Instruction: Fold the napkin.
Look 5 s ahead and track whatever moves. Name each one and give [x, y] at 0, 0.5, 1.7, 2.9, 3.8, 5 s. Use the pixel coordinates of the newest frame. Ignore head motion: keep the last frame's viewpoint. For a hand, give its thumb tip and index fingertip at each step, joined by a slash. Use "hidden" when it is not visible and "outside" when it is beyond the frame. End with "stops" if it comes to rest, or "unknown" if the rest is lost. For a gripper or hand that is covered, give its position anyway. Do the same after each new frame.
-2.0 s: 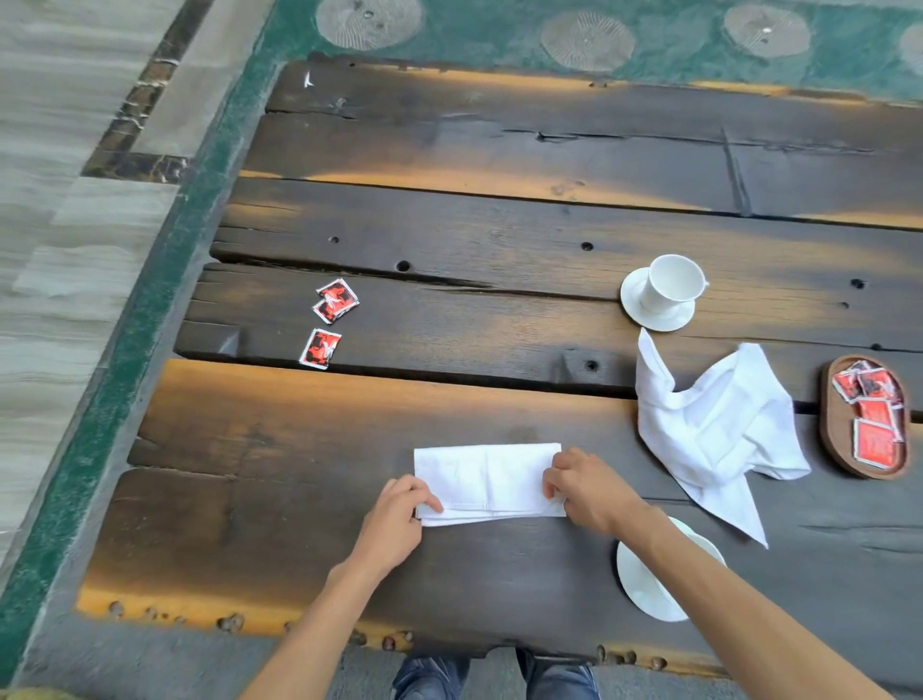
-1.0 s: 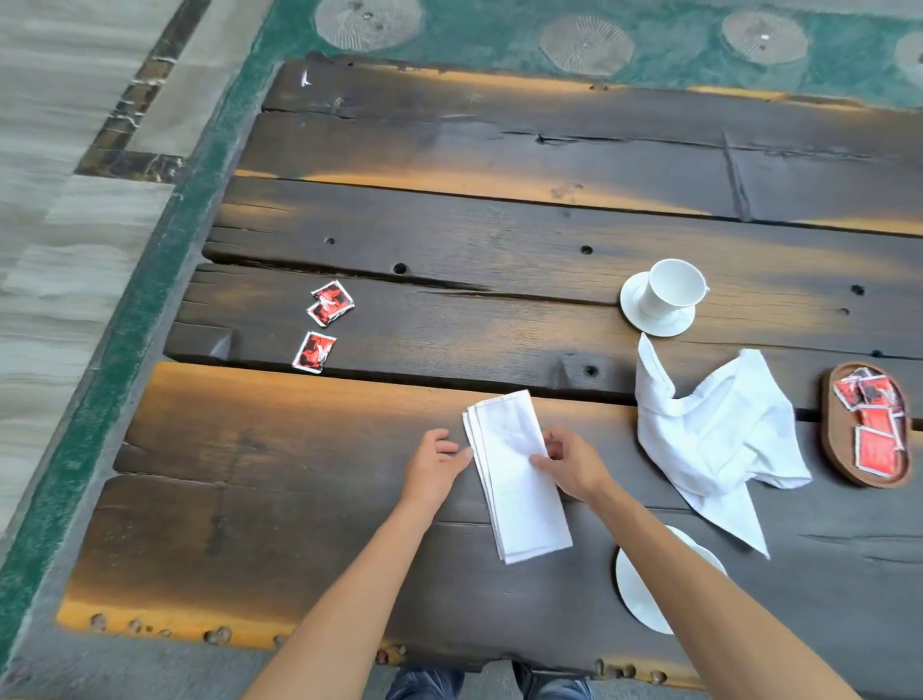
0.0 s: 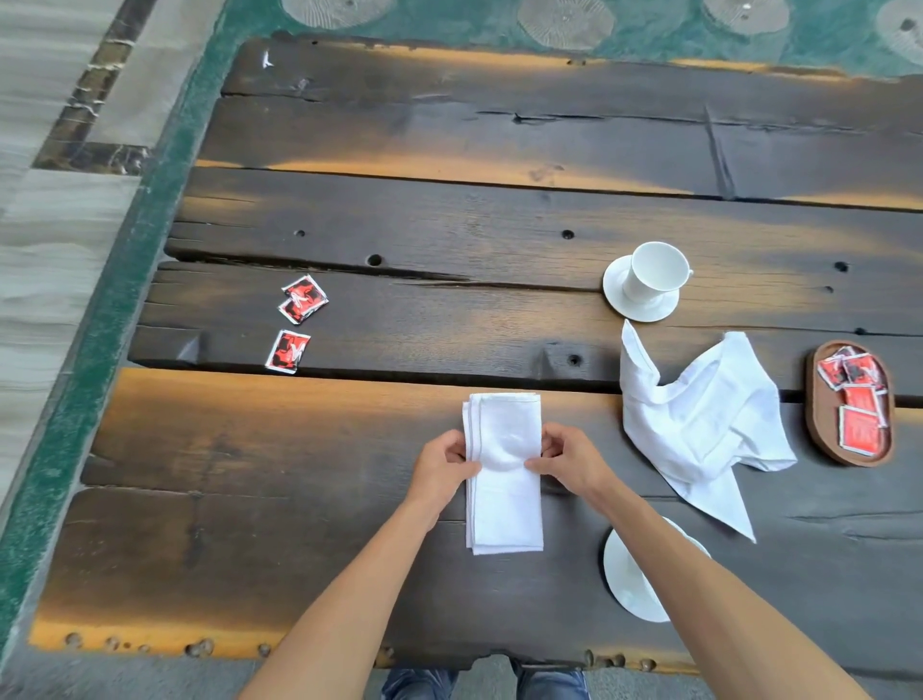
white folded napkin: [503, 472] [505, 498] [517, 536] [535, 543] stops
white cloth napkin: [702, 421] [702, 421] [702, 421] [702, 421] [739, 416] [599, 236]
left hand: [478, 468]/[480, 451] [448, 473]/[472, 484] [496, 557]/[495, 495] [635, 415]/[634, 383] [639, 377]/[621, 377] [377, 120]/[376, 141]
right hand: [529, 470]/[531, 458] [547, 455]/[527, 464] [551, 554]/[545, 510] [719, 413]/[713, 392] [786, 369]/[795, 355] [822, 173]/[823, 199]

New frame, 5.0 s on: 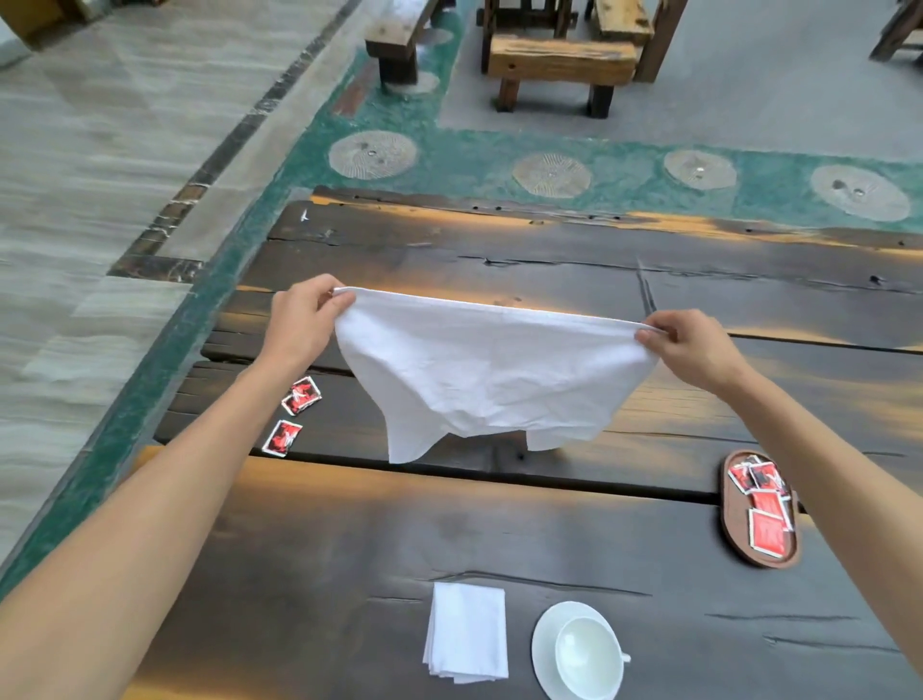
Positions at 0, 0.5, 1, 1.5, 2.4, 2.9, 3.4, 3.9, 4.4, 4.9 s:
white cloth napkin: [487, 368] [469, 346] [439, 320] [416, 352] [445, 326] [450, 307] [435, 291] [449, 305] [444, 356] [432, 439]
left hand: [349, 294]/[348, 305] [316, 267]/[322, 280] [301, 198]/[308, 209] [438, 215]/[432, 224] [340, 309]/[324, 316] [275, 244]/[279, 244] [253, 232]/[258, 238] [273, 237]/[278, 238] [318, 337]/[311, 330] [336, 509]/[343, 493]
right hand: [644, 331]/[650, 347] [625, 286]/[617, 301] [603, 327]/[596, 343] [390, 251]/[390, 230] [545, 173]/[535, 199] [594, 190]/[589, 218] [587, 203]/[587, 227] [593, 191]/[580, 208] [426, 380]/[420, 387] [372, 533]/[362, 521]

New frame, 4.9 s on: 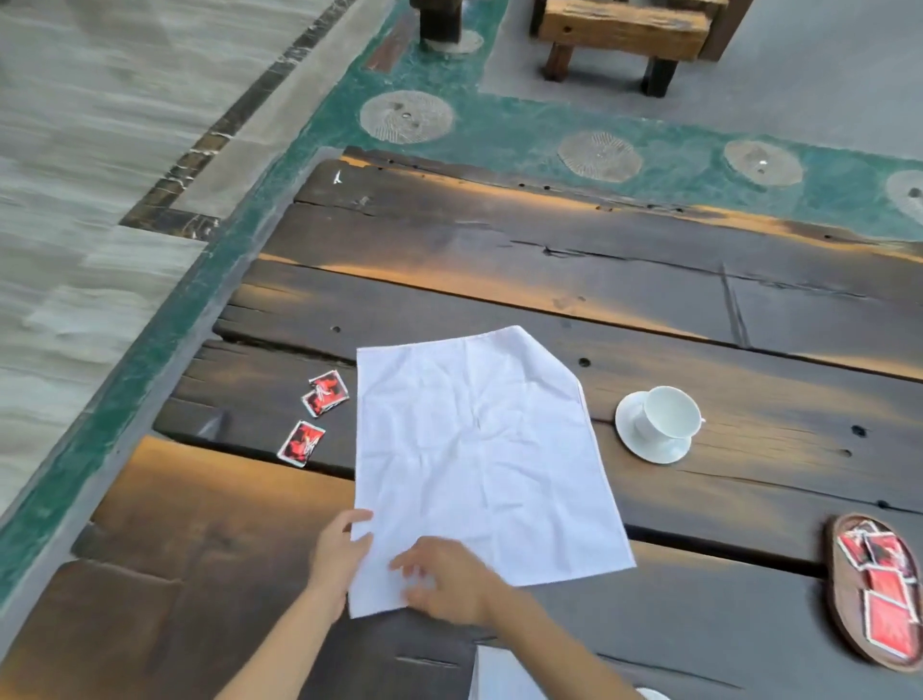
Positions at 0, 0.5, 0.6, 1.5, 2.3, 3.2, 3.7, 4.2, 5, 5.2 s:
white cloth napkin: [479, 462] [460, 471] [460, 471] [479, 450] [489, 474] [486, 489] [503, 495] [499, 494] [479, 510] [478, 481]
left hand: [363, 542]/[371, 522] [344, 455]/[359, 451] [350, 403]/[361, 397] [379, 338]/[382, 334] [342, 470]/[358, 462] [354, 497]/[367, 511] [548, 404]/[558, 401] [594, 437]/[608, 435] [486, 383]/[488, 388] [462, 366]/[463, 368]
right hand: [409, 587]/[396, 566] [544, 494]/[552, 488] [554, 426]/[557, 425] [566, 332]/[574, 328] [639, 472]/[623, 468] [625, 538]/[605, 538] [614, 527]/[652, 541] [618, 549]/[628, 559] [616, 426]/[600, 422] [592, 377]/[574, 368]

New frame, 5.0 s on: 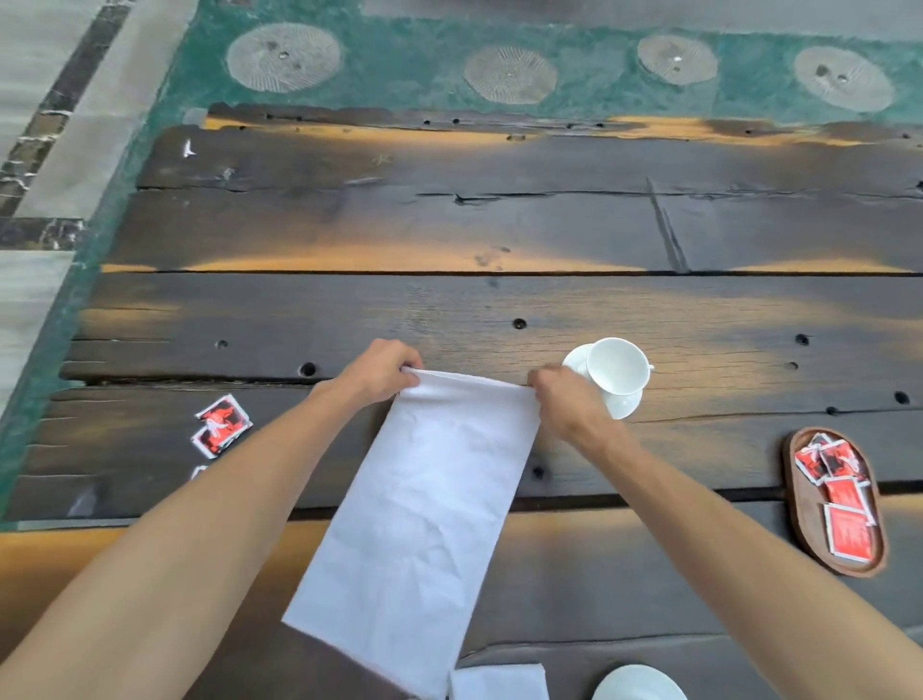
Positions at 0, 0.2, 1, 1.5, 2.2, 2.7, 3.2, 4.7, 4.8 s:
white cloth napkin: [425, 522] [418, 491] [412, 495] [421, 503] [438, 531] [446, 543] [458, 538] [485, 492] [483, 490]
left hand: [407, 377]/[413, 381] [375, 363]/[377, 365] [328, 442]/[329, 443] [338, 558]/[352, 557] [379, 618]/[383, 617] [376, 570]/[373, 587] [373, 515]/[366, 496] [436, 501]/[417, 458] [431, 499]/[430, 484]
right hand: [559, 396]/[542, 394] [525, 347]/[505, 339] [514, 428]/[497, 419] [528, 535]/[502, 534] [544, 560]/[529, 559] [543, 532]/[526, 538] [482, 470]/[469, 422] [529, 471]/[536, 455] [531, 470]/[538, 456]

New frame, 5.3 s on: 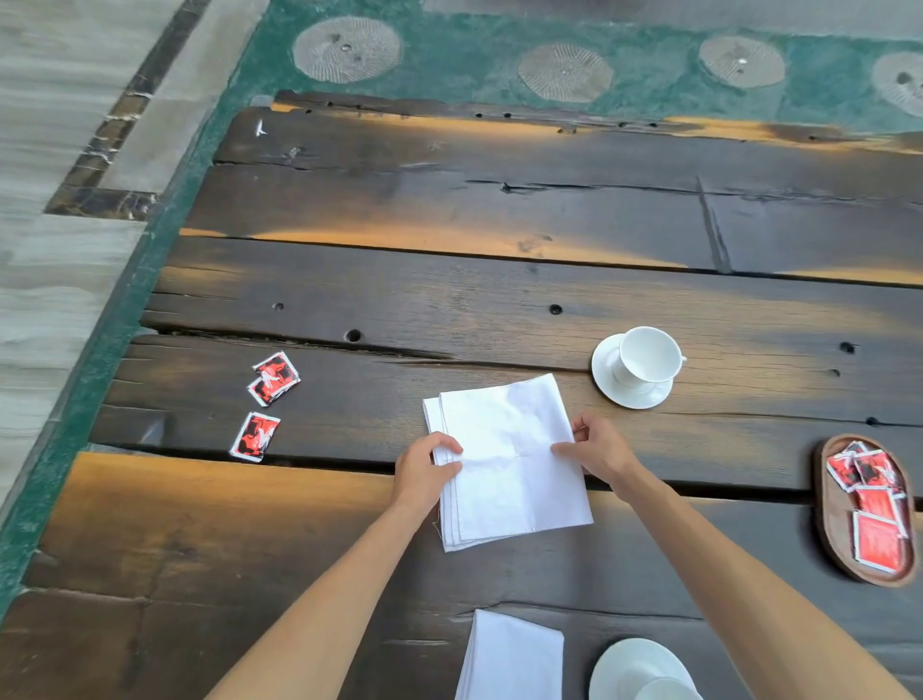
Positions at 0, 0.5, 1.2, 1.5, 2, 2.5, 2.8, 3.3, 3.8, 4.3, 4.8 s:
white cloth napkin: [508, 459] [487, 468] [480, 465] [483, 464] [498, 443] [501, 450] [503, 462] [508, 466] [508, 465] [520, 413] [531, 366]
left hand: [458, 465]/[460, 454] [450, 448]/[463, 450] [464, 471]/[464, 428] [473, 475]/[477, 434] [475, 432]/[475, 423] [474, 481]/[487, 475] [473, 504]/[489, 491] [467, 514]/[489, 501] [479, 457]/[481, 449] [494, 413]/[500, 399] [508, 369]/[509, 352]
right hand: [556, 451]/[570, 441] [505, 467]/[500, 446] [533, 472]/[518, 451] [516, 485]/[501, 440] [529, 435]/[520, 426] [545, 494]/[535, 474] [543, 503]/[541, 494] [551, 520]/[541, 501] [534, 458]/[549, 446] [544, 404]/[551, 402] [567, 363]/[571, 351]

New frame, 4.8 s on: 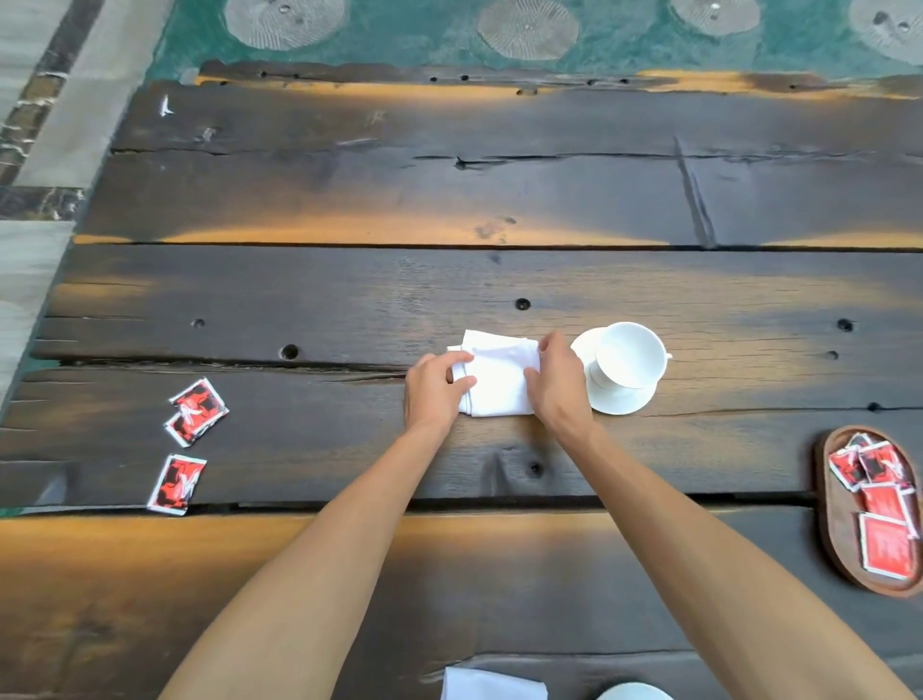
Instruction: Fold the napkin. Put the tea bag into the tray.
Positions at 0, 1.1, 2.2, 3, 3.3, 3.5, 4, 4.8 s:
red tea bag: [176, 483] [176, 483] [172, 487] [172, 462] [143, 436] [164, 417] [197, 415] [229, 473]
pair of red tea bags: [196, 411] [196, 411] [196, 411] [193, 407] [186, 402] [192, 399] [181, 404] [210, 462]
left hand: [471, 380]/[471, 359] [407, 494]/[398, 461] [151, 495]/[128, 484] [151, 457]/[152, 453] [122, 431]/[121, 426] [144, 408]/[140, 415] [170, 406]/[164, 425] [196, 480]/[200, 467]
right hand: [538, 369]/[542, 354] [550, 473]/[564, 444] [226, 456]/[245, 453] [199, 400]/[215, 387] [201, 407]/[205, 395] [212, 389]/[210, 387] [195, 413]/[213, 409] [213, 477]/[229, 465]

